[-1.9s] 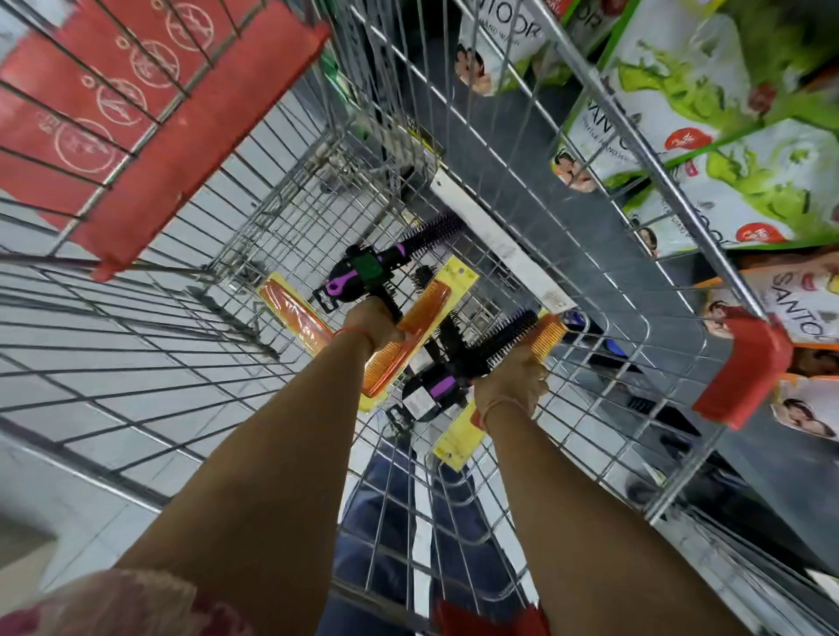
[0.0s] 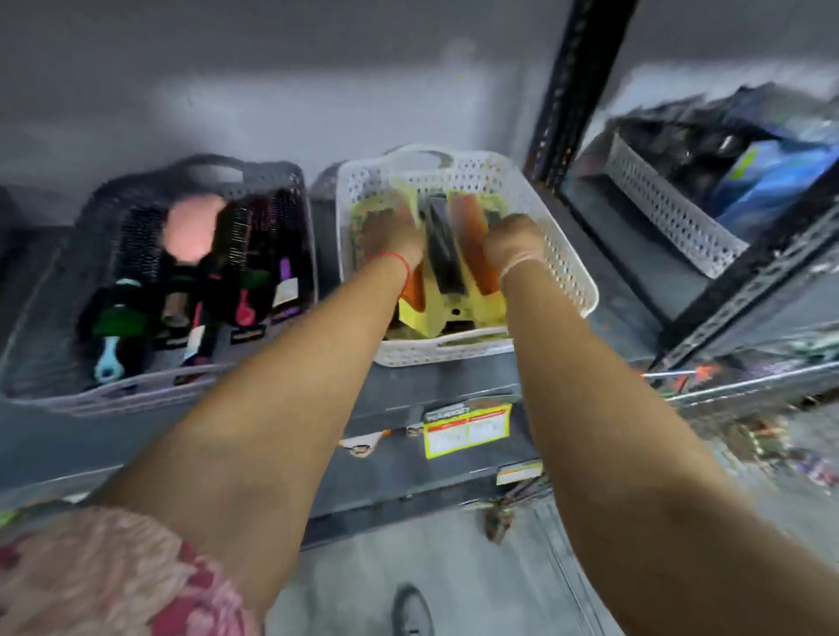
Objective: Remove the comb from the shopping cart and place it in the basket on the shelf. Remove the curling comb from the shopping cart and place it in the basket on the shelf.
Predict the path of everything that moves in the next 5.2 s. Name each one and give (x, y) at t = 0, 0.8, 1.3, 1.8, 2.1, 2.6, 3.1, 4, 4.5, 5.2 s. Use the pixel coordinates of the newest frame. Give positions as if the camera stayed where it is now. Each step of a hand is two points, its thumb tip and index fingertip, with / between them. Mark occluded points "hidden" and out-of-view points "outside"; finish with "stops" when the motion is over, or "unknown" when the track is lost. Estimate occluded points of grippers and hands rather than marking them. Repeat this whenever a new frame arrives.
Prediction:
orange comb on yellow card: (409, 269) hidden hidden hidden hidden hidden hidden hidden (391, 269) (391, 269)
orange comb on yellow card: (476, 249) hidden hidden hidden hidden hidden hidden hidden (437, 265) (437, 265)
black and purple round brush: hidden hidden outside outside outside outside outside outside outside (168, 280)
black and purple round brush: outside outside outside outside outside outside outside outside outside (240, 270)
left hand: (406, 208)/(393, 213) outside outside outside outside outside outside outside outside (201, 286)/(163, 306)
right hand: (480, 208)/(486, 228) outside outside outside outside outside outside outside outside (264, 270)/(287, 280)

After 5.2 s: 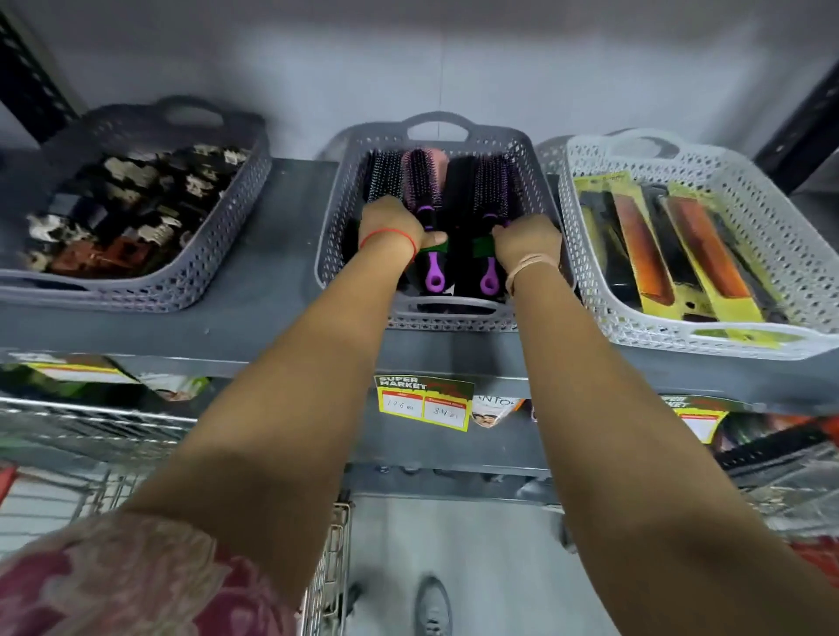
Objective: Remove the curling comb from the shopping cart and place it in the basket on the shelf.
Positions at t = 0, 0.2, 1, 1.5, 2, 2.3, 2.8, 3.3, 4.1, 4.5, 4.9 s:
black and purple round brush: (427, 220) (385, 241) stops
black and purple round brush: (490, 223) (506, 216) stops
black and purple round brush: (101, 560) (101, 560) (101, 560) (120, 545) (134, 551) (130, 555) (176, 531) (186, 564) (177, 571) (112, 513) (127, 296)
black and pink round brush: (162, 577) (162, 577) (162, 577) (156, 574) (109, 606) outside (91, 602) (120, 597) (111, 617) outside outside
left hand: (448, 232)/(405, 244) (366, 168)/(351, 206) (190, 550)/(199, 581) (206, 600)/(200, 596) (184, 604)/outside (58, 597)/(54, 621) (148, 567)/(169, 585) (186, 579)/(178, 598) (182, 590)/(168, 616) (80, 548)/(72, 565) (112, 332)/(88, 341)
right hand: (502, 228)/(511, 242) (401, 162)/(409, 180) (179, 541)/(195, 542) (175, 511)/(169, 506) (190, 519)/(179, 504) (187, 512)/(170, 513) (220, 521)/(201, 524) (230, 582)/(238, 540) (241, 583)/(246, 552) (177, 537)/(186, 508) (172, 351)/(203, 332)

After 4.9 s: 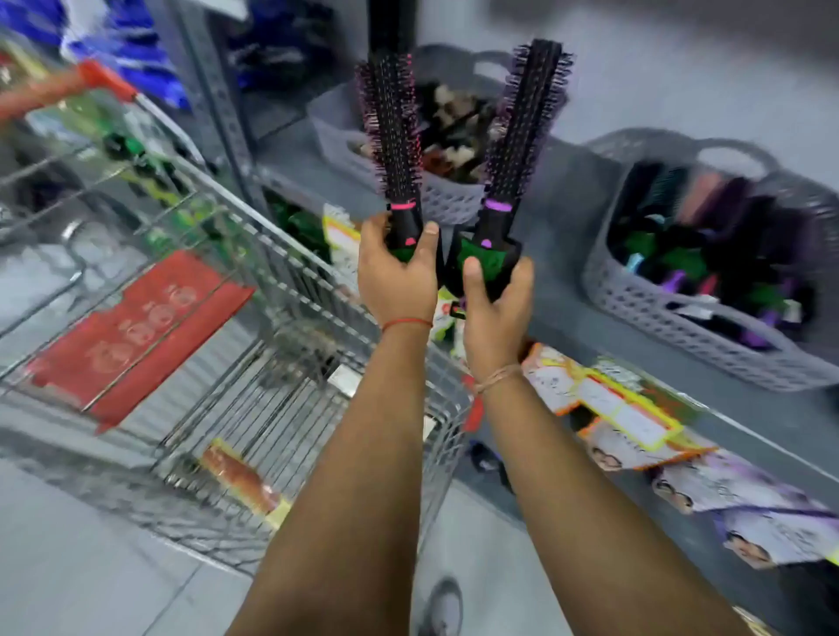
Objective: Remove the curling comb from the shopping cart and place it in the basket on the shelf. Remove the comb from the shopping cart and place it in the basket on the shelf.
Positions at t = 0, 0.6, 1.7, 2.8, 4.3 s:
orange comb on yellow card: (246, 483) (246, 483) (246, 483) (281, 465) outside
orange comb on yellow card: (357, 386) (357, 386) (357, 386) (326, 427) outside
black and purple round brush: (501, 197) (779, 238) hidden hidden (778, 246)
black and pink round brush: (401, 203) (707, 229) hidden hidden (732, 235)
left hand: (431, 223)/(402, 224) (709, 242)/(636, 231) (240, 371)/(254, 389) (290, 467)/(279, 473) outside
right hand: (467, 256)/(483, 253) (781, 272)/(763, 280) (337, 375)/(334, 376) (332, 442)/(345, 421) outside

